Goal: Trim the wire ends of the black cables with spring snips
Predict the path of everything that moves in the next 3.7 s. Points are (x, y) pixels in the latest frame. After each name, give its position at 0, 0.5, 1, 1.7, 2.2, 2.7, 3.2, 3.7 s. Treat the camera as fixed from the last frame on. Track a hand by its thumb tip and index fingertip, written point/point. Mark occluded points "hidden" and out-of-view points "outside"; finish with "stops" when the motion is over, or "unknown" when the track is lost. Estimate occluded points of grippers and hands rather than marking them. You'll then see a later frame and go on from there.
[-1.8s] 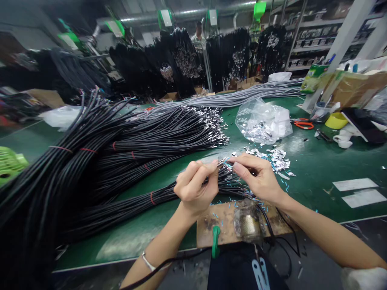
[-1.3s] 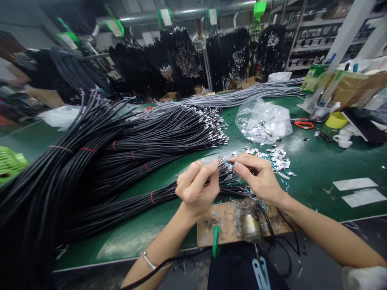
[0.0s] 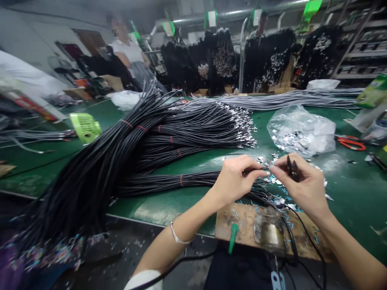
black spring snips: (293, 169) (286, 163) (291, 164) (285, 174) (284, 165) (293, 163) (282, 169) (295, 161)
red-tied bundle of black cables: (181, 180) (182, 181) (194, 184) (204, 186) (194, 184) (189, 184) (190, 183) (193, 184)
left hand: (267, 172)/(263, 173) (266, 172)/(263, 170) (264, 171)/(260, 180) (261, 174)/(253, 182) (263, 172)/(260, 175) stops
right hand: (270, 168)/(273, 170) (271, 167)/(269, 171) (270, 168)/(275, 172) (273, 176)/(274, 178) (269, 166)/(270, 173) (284, 156)/(280, 166) (276, 170)/(272, 166) (276, 167)/(274, 170)

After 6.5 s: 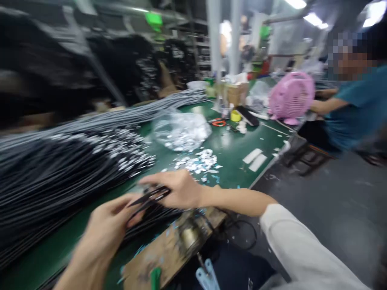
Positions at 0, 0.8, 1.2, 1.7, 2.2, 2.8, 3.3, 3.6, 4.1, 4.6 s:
black spring snips: (150, 198) (160, 187) (158, 171) (154, 173) (154, 184) (156, 180) (159, 179) (162, 173) (156, 170) (180, 146)
red-tied bundle of black cables: (79, 254) outside outside outside outside outside outside outside outside outside
left hand: (139, 201)/(139, 208) (142, 195)/(140, 206) (132, 198)/(127, 209) (119, 201)/(116, 208) (117, 202)/(116, 209) (122, 198)/(124, 201) (119, 196)/(131, 210) (137, 197)/(140, 200) (140, 192)/(142, 196) (135, 194)/(143, 209)
right hand: (153, 195)/(136, 187) (152, 188)/(143, 188) (138, 184)/(150, 197) (144, 182)/(137, 174) (139, 188)/(128, 191) (142, 185)/(133, 186) (144, 183)/(140, 183) (135, 191)/(151, 185) (137, 187)/(151, 184) (164, 150)/(166, 160)

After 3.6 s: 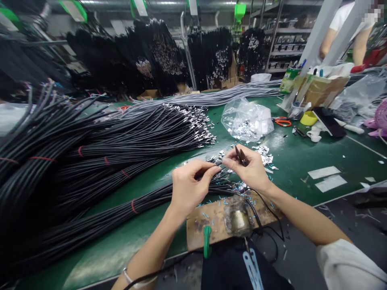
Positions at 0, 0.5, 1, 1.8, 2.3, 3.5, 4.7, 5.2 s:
black spring snips: (241, 156) (235, 151) (257, 137) (240, 160) (238, 159) (236, 164) (230, 177) (232, 159)
red-tied bundle of black cables: (134, 207) (135, 206) (131, 209) (133, 205) (134, 205) (141, 205) (140, 206) (135, 208)
left hand: (216, 167)/(216, 171) (217, 164)/(216, 168) (216, 164)/(215, 178) (217, 165)/(217, 173) (216, 165)/(216, 174) (218, 163)/(218, 172) (210, 185)/(207, 174) (145, 210)/(140, 192)
right hand: (221, 162)/(227, 162) (221, 159)/(225, 161) (242, 136)/(239, 145) (226, 161)/(224, 159) (226, 160)/(223, 160) (230, 164)/(227, 168) (231, 176)/(225, 178) (234, 160)/(225, 157)

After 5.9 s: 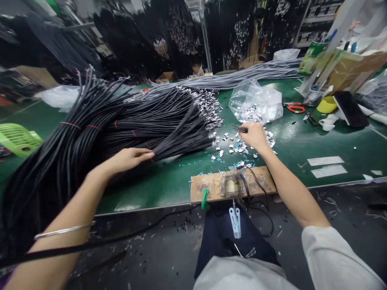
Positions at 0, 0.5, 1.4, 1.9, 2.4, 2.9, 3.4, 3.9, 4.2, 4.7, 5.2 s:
black spring snips: (241, 130) (240, 131) (228, 139) (221, 133) (223, 136) (218, 139) (216, 142) (221, 136) (218, 149) (217, 147) (219, 138)
red-tied bundle of black cables: (142, 157) (156, 159) (156, 161) (153, 160) (153, 159) (153, 156) (152, 156) (153, 155) (152, 156) (153, 156) (150, 158)
left hand: (154, 154)/(153, 154) (227, 164)/(226, 146) (205, 146)/(204, 145) (202, 146)/(206, 137) (209, 142)/(214, 138) (204, 139)/(202, 141) (202, 140)/(200, 143) (199, 135)/(201, 147) (205, 140)/(200, 154) (205, 142)/(198, 155) (209, 146)/(207, 152)
right hand: (240, 132)/(238, 129) (239, 132)/(237, 131) (229, 140)/(225, 139) (213, 131)/(210, 131) (211, 134)/(216, 143) (208, 138)/(208, 132) (207, 141)/(205, 137) (208, 138)/(206, 132) (219, 148)/(201, 139) (208, 147)/(202, 146) (204, 139)/(210, 144)

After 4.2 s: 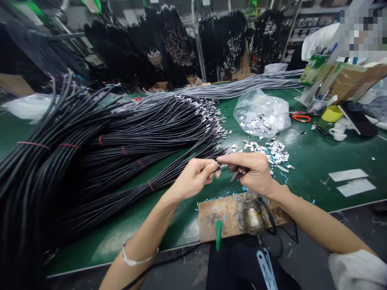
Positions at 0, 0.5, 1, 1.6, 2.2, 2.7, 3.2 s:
black spring snips: (238, 172) (236, 169) (237, 156) (238, 158) (237, 171) (238, 158) (237, 158)
left hand: (223, 162)/(214, 178) (224, 164)/(213, 180) (226, 168)/(221, 173) (223, 161)/(221, 168) (219, 156)/(214, 163) (226, 164)/(225, 164) (35, 116)/outside
right hand: (238, 168)/(217, 160) (224, 170)/(217, 168) (220, 159)/(225, 164) (227, 158)/(221, 157) (228, 167)/(225, 169) (224, 156)/(230, 163) (223, 158)/(227, 163)

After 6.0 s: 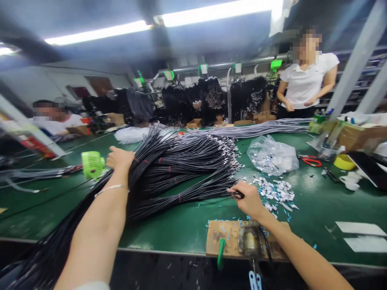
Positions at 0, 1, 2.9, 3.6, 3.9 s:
black spring snips: (237, 193) (235, 187) (246, 188) (240, 189) (241, 187)
right hand: (232, 190)/(230, 194) (235, 189)/(230, 188) (243, 189)/(237, 186) (236, 186)/(234, 190) (236, 184)/(235, 189)

